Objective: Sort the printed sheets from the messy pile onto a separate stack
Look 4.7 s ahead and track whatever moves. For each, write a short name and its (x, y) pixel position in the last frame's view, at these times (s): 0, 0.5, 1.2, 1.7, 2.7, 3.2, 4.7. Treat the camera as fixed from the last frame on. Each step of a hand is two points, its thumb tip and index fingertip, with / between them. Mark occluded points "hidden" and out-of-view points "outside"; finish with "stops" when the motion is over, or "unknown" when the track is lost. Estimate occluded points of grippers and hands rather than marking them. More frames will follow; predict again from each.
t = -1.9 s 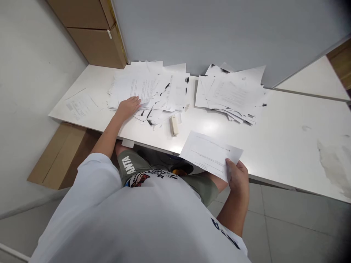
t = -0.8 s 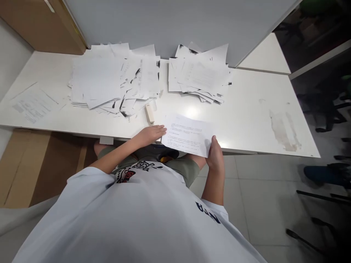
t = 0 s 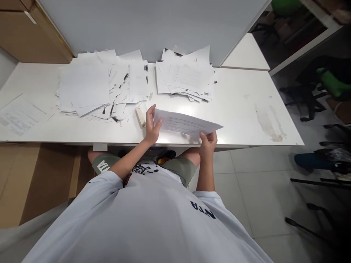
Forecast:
printed text sheets: (185, 123) (187, 126) (191, 120) (186, 125) (166, 132) (165, 131) (191, 79)
left hand: (161, 119)/(153, 103) (162, 122)/(162, 114) (163, 120)/(158, 106) (163, 125)/(162, 114) (148, 123)/(148, 109) (145, 120)/(149, 109) (146, 121)/(146, 119)
right hand: (202, 131)/(204, 122) (202, 131)/(203, 125) (205, 130)/(208, 127) (205, 134)/(206, 132) (188, 135)/(187, 133) (187, 134)/(187, 131) (209, 87)/(214, 85)

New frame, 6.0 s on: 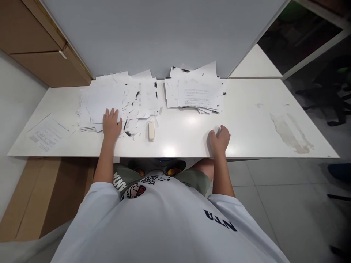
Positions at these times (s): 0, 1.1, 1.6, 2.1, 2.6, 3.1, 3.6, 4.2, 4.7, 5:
mostly blank sheets with one printed line: (102, 101) (98, 101) (122, 122) (171, 150) (173, 166) (170, 169) (169, 163) (196, 145) (187, 148) (191, 148)
left hand: (121, 118)/(118, 111) (108, 112)/(105, 107) (112, 121)/(110, 126) (154, 141)/(153, 139) (154, 150)/(157, 152) (145, 159)/(145, 156) (149, 160)/(147, 156) (168, 151)/(165, 149) (167, 151)/(167, 149) (164, 155)/(163, 154)
right hand: (212, 131)/(220, 125) (212, 131)/(217, 126) (213, 132)/(213, 126) (191, 155)/(180, 152) (202, 155)/(197, 147) (201, 171)/(199, 169) (203, 163)/(195, 159) (211, 149)/(211, 149) (210, 143)/(211, 142) (210, 146)/(213, 146)

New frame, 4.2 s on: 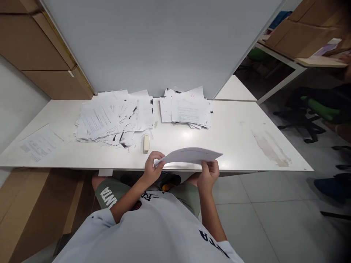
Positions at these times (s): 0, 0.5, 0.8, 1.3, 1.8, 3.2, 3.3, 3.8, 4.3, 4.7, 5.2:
mostly blank sheets with one printed line: (188, 156) (179, 160) (183, 159) (179, 160) (175, 157) (168, 167) (167, 168) (166, 162) (164, 161) stops
left hand: (163, 162)/(160, 159) (162, 162)/(161, 159) (158, 165)/(158, 164) (156, 161)/(154, 156) (154, 160)/(153, 157) (150, 153)/(150, 138) (150, 153)/(150, 138) (150, 152)/(149, 137) (150, 150)/(150, 137) stops
right hand: (202, 160)/(203, 160) (201, 154)/(203, 154) (201, 157)/(204, 157) (196, 159)/(197, 159) (193, 165)/(194, 165) (187, 170)/(187, 168) (187, 170)/(186, 168) (185, 166)/(185, 164) (183, 165)/(183, 163) (185, 164)/(183, 162) (182, 162)/(181, 161)

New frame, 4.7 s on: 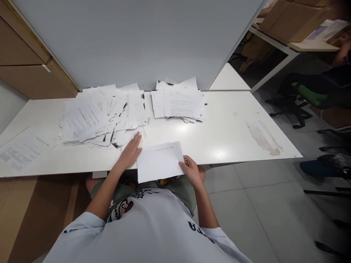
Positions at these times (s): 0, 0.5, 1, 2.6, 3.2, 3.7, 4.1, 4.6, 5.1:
mostly blank sheets with one printed line: (160, 161) (158, 160) (158, 160) (178, 99) stops
printed form sheets: hidden hidden hidden (83, 119) (111, 149) (119, 161) (124, 168) (116, 171) (122, 174)
sheet with two dark stripes: hidden hidden hidden hidden hidden hidden hidden (134, 141) (97, 100)
left hand: (141, 147)/(142, 135) (142, 147)/(143, 135) (142, 147)/(143, 136) (93, 121)/(91, 116) (123, 171)/(126, 159) (129, 183)/(132, 171) (107, 183)/(105, 182) (99, 188)/(98, 183) (110, 187)/(113, 189)
right hand: (180, 162)/(179, 160) (177, 160)/(176, 159) (177, 160)/(176, 158) (212, 151)/(220, 145) (180, 164)/(178, 160) (132, 176)/(135, 178) (137, 179)/(136, 178) (145, 145)/(143, 142) (116, 121)/(116, 121)

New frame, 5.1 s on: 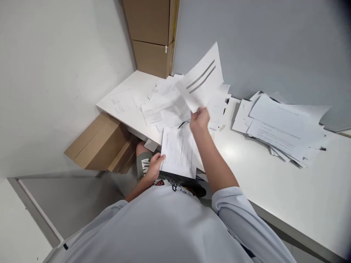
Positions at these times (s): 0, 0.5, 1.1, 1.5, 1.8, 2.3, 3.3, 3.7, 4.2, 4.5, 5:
printed form sheets: (179, 152) (180, 155) (190, 158) (184, 151) (190, 152) (248, 188) (232, 185) (282, 189) (259, 176) (255, 187) (223, 183)
sheet with two dark stripes: (201, 79) (193, 109) stops
single printed sheet: hidden hidden (162, 153) (167, 141) (165, 137) (149, 101) stops
left hand: (166, 155)/(164, 158) (165, 156)/(167, 158) (163, 149)/(161, 151) (171, 150)/(171, 147) (165, 136)/(164, 136) (170, 129)/(157, 123) (212, 171)/(212, 171) (232, 167)/(234, 164) (226, 168)/(223, 158) (219, 169)/(211, 159) (196, 158)/(198, 152)
right hand: (202, 105)/(202, 106) (198, 156)/(195, 155) (200, 173)/(198, 177) (189, 165)/(186, 163) (196, 167)/(193, 168) (228, 188)/(232, 181) (264, 209)/(252, 202) (284, 200)/(284, 201) (269, 188)/(273, 186) (268, 200)/(265, 198) (242, 192)/(240, 187)

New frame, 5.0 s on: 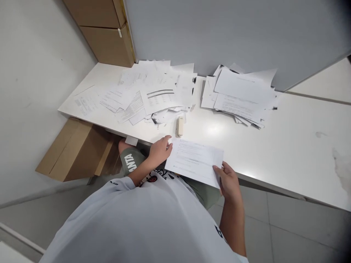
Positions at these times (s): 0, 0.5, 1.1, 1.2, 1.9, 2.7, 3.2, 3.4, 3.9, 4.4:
printed form sheets: (195, 161) (198, 157) (196, 154) (196, 154) (195, 151) (196, 143) (245, 97) (242, 93) stops
left hand: (171, 144)/(172, 138) (175, 142)/(174, 135) (174, 137)/(173, 136) (174, 137)/(172, 137) (175, 128)/(176, 122) (186, 133)/(191, 125) (185, 132)/(187, 124) (184, 131)/(187, 124) (154, 112)/(147, 103) (152, 113)/(151, 106)
right hand: (213, 165)/(213, 160) (216, 159)/(215, 155) (215, 156)/(213, 153) (214, 156)/(213, 152) (214, 153)/(212, 149) (216, 148)/(212, 146) (264, 104)/(263, 101) (250, 104)/(267, 99) (224, 139)/(225, 135) (227, 131)/(228, 126)

